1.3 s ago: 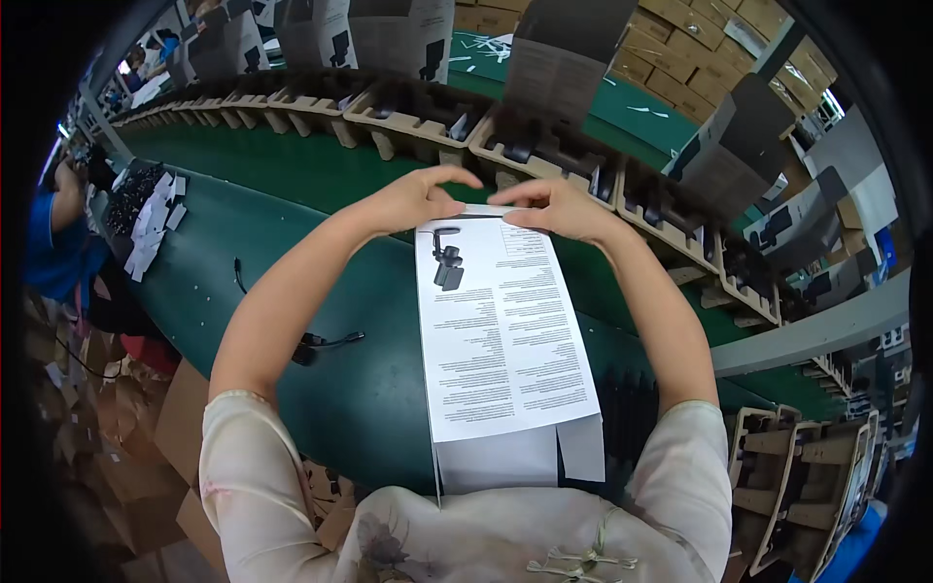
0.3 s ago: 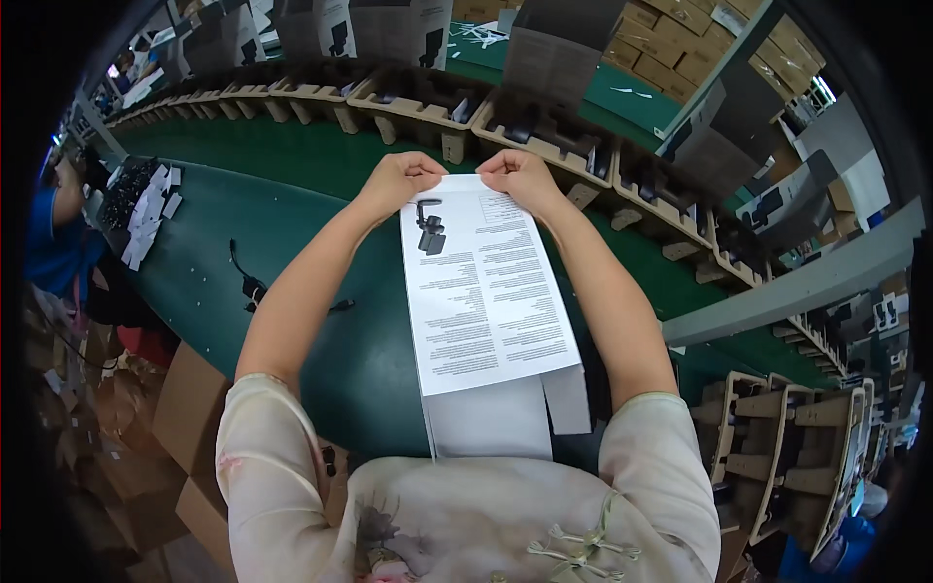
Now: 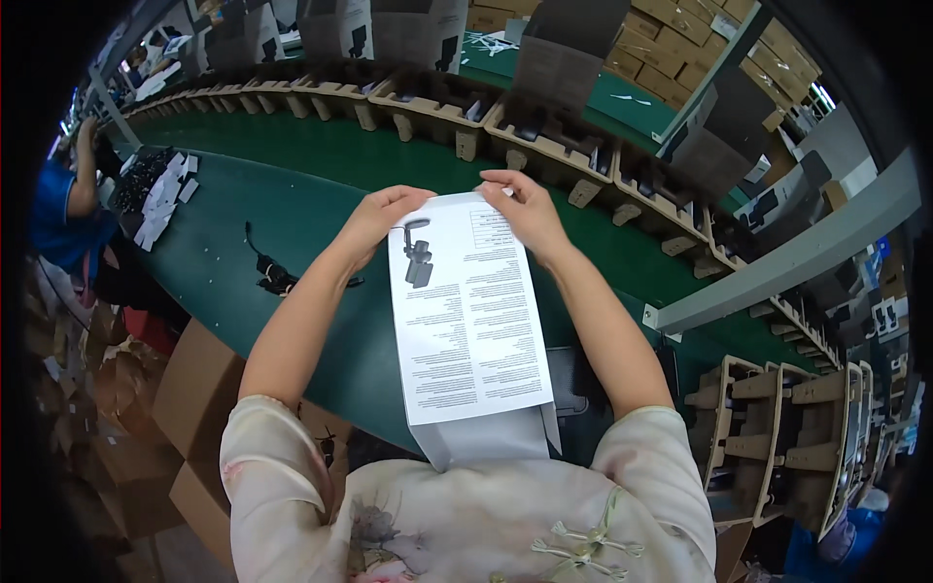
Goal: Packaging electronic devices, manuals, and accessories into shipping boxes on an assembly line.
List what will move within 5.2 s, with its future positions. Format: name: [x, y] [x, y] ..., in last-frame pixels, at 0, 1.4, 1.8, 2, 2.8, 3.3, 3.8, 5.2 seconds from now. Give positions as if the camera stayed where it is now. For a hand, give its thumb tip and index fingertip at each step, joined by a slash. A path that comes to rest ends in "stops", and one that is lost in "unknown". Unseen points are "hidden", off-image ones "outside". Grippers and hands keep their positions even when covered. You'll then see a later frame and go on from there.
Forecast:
white printed product box: [469, 313] [412, 353] [403, 343] [391, 343] [371, 328] [293, 223] [418, 125] hidden
left hand: [427, 202]/[432, 201] [363, 242]/[381, 237] [356, 238]/[367, 221] [346, 240]/[359, 233] [318, 305]/[342, 242] [223, 292]/[174, 192] [276, 105]/[305, 91] [532, 287]/[538, 260]
right hand: [485, 188]/[482, 188] [479, 272]/[479, 236] [481, 263]/[492, 232] [465, 277]/[478, 248] [430, 287]/[432, 242] [383, 335]/[405, 219] [555, 273]/[577, 242] [541, 327]/[568, 304]

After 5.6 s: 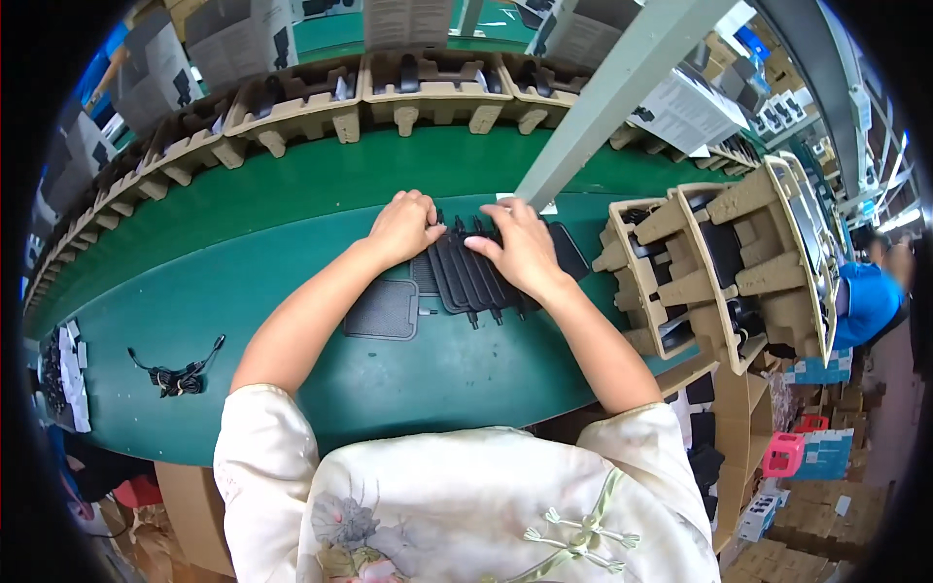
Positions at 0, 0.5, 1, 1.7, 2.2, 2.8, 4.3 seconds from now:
black square panel with stem: [429, 255] [447, 183] [595, 209] [520, 224] [508, 223] [634, 111] hidden
left hand: [436, 228]/[428, 218] [412, 145]/[402, 150] [461, 188]/[455, 163] [538, 86]/[542, 75] [557, 106]/[565, 89] [519, 114]/[537, 93] [88, 368]/[77, 358]
right hand: [474, 240]/[491, 207] [503, 200]/[512, 164] [623, 212]/[618, 220] [538, 227]/[536, 239] [522, 228]/[524, 244] [645, 124]/[649, 127] [616, 86]/[613, 85]

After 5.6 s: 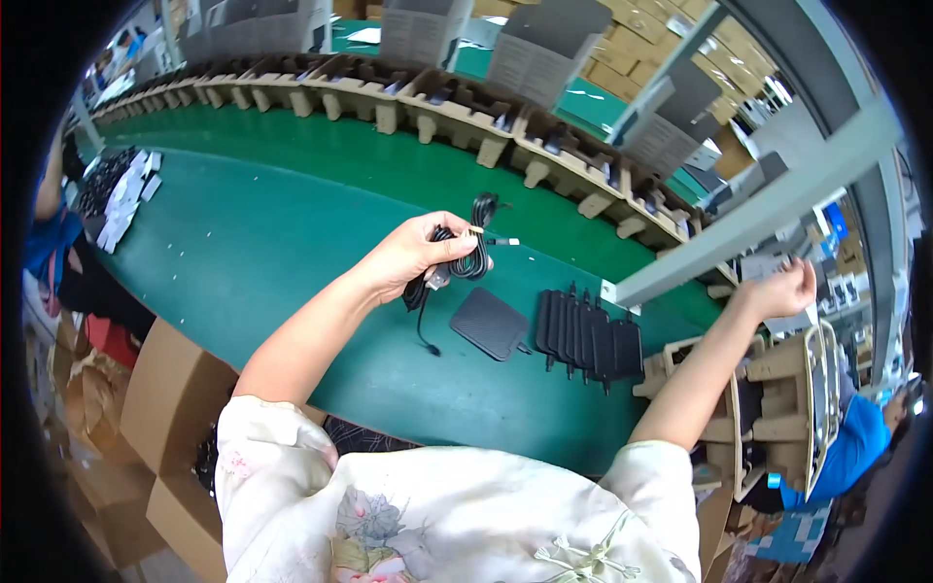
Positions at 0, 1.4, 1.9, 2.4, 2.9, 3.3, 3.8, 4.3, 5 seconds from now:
black square panel with stem: hidden hidden hidden hidden hidden hidden hidden [552, 196] [507, 270]
coiled black USB cable: [472, 245] [591, 314] [795, 264] [717, 250] [718, 242] hidden hidden hidden hidden
coiled black USB cable: [429, 270] [567, 323] [521, 265] [509, 252] [539, 201] [575, 189] [633, 153] [697, 175] [672, 201]
left hand: [476, 236]/[475, 238] [584, 320]/[595, 311] [538, 282]/[544, 257] [519, 262]/[514, 260] [543, 210]/[537, 207] [579, 189]/[573, 195] [632, 146]/[627, 156] [609, 173]/[600, 145] [496, 301]/[489, 289]
right hand: [800, 266]/[803, 262] [577, 293]/[607, 245] [787, 259]/[789, 264] [711, 248]/[717, 251] [707, 239]/[707, 238] [718, 224]/[717, 224] [644, 153]/[633, 152] [690, 172]/[688, 170] [659, 213]/[668, 214]

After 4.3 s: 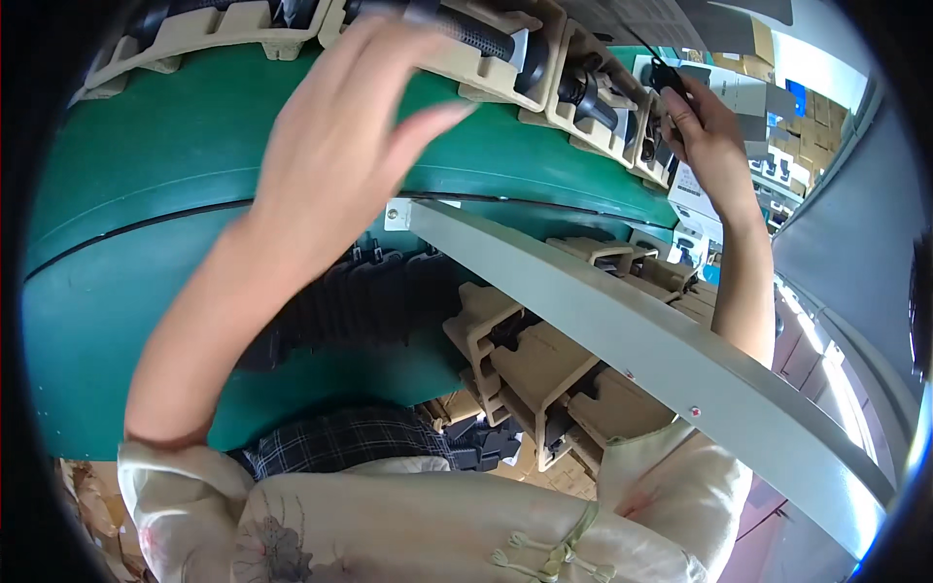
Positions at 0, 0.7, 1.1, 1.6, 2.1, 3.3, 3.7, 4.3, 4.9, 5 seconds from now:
black square panel with stem: [292, 318] [280, 328] [244, 295] [286, 178] [558, 58] [654, 120] [673, 120] hidden hidden hidden
black square panel with stem: [258, 347] [258, 347] [258, 347] [258, 347] [258, 347] [245, 337] [262, 318] [640, 44] [622, 69] [643, 71]
coiled black USB cable: [671, 87] [605, 55] [602, 63] hidden hidden hidden hidden hidden hidden hidden
left hand: [451, 118]/[443, 39] [289, 294]/[277, 279] [227, 296]/[224, 290] [236, 173]/[241, 169] [505, 31]/[496, 21] [241, 371]/[213, 305] [247, 334]/[225, 294] [432, 62]/[405, 16] [218, 337]/[199, 320] [190, 378]/[176, 371]
right hand: [660, 95]/[660, 72] [575, 67]/[591, 68] [589, 71]/[600, 76] [590, 58]/[605, 58] [617, 46]/[602, 37] [663, 134]/[661, 144] [674, 141]/[681, 135] [651, 39]/[641, 29] [642, 89]/[637, 88] [665, 94]/[663, 84]

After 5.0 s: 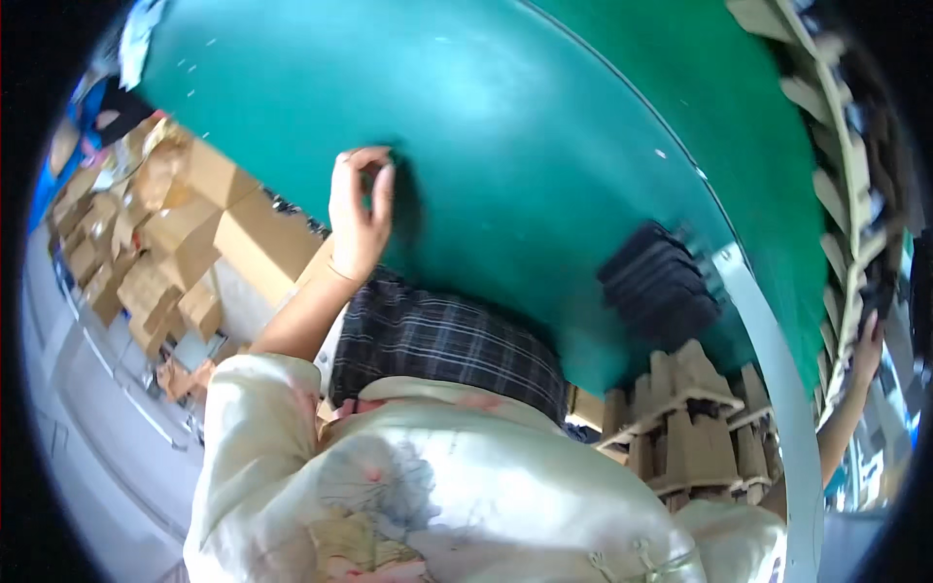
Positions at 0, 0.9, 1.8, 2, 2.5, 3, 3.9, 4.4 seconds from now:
bunch of black coiled cables: hidden [297, 180] [311, 180] [299, 203] [153, 268] [389, 48] [377, 30] [377, 30]
pulp tray with black device: hidden hidden hidden hidden hidden [667, 414] [626, 441] [616, 434]
left hand: [397, 174]/[389, 154] [278, 208]/[279, 228] [289, 198]/[298, 199] [280, 226]/[285, 223] [153, 338]/[155, 310] [306, 76]/[281, 42] [638, 429]/[653, 361] [567, 385]/[594, 366]
right hand: [876, 323]/[882, 317] [319, 327]/[339, 311] [301, 174]/[309, 148] [294, 196]/[299, 170] [137, 301]/[129, 231] [416, 40]/outside [641, 491]/[663, 487] [636, 484]/[653, 473]

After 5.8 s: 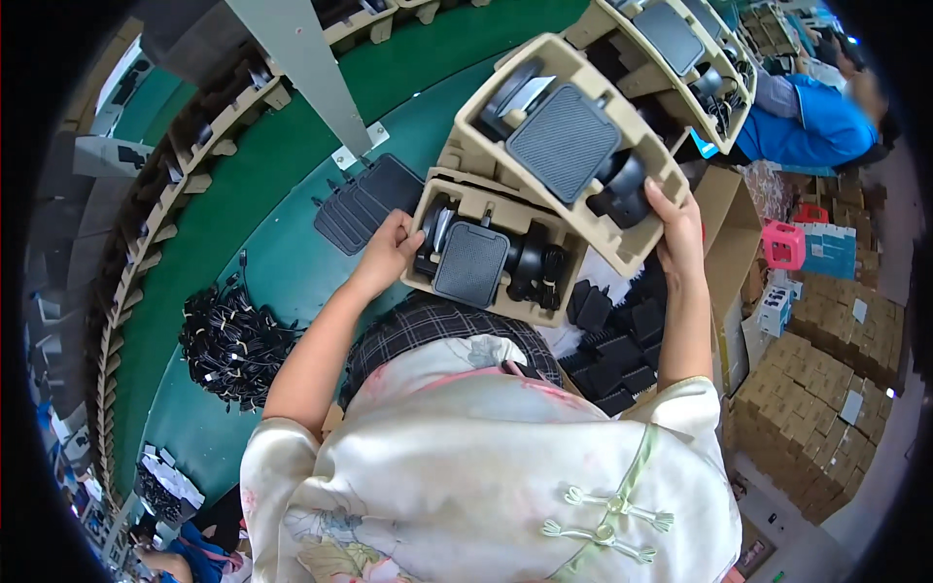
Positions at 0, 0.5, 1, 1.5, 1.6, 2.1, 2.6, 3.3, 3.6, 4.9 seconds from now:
pulp tray with black device: [571, 150] [561, 137] [538, 139] stops
black square panel with stem: hidden hidden [339, 231] [380, 199] [379, 195] [265, 234] [535, 96] outside outside hidden
left hand: [420, 235]/[414, 233] [410, 228]/[405, 222] [334, 229]/[314, 229] [375, 194]/[359, 203] [362, 194]/[358, 201] [239, 253]/[263, 255] [322, 261]/[337, 262] [247, 341]/[244, 334] [251, 341]/[246, 338] [233, 295]/[238, 267]
right hand: [653, 180]/[652, 167] [639, 159]/[641, 149] [688, 179]/[716, 163] [393, 217]/[389, 206] [386, 208]/[382, 200] [300, 216]/[291, 204] [525, 77]/[558, 60] outside outside [271, 256]/[268, 203]

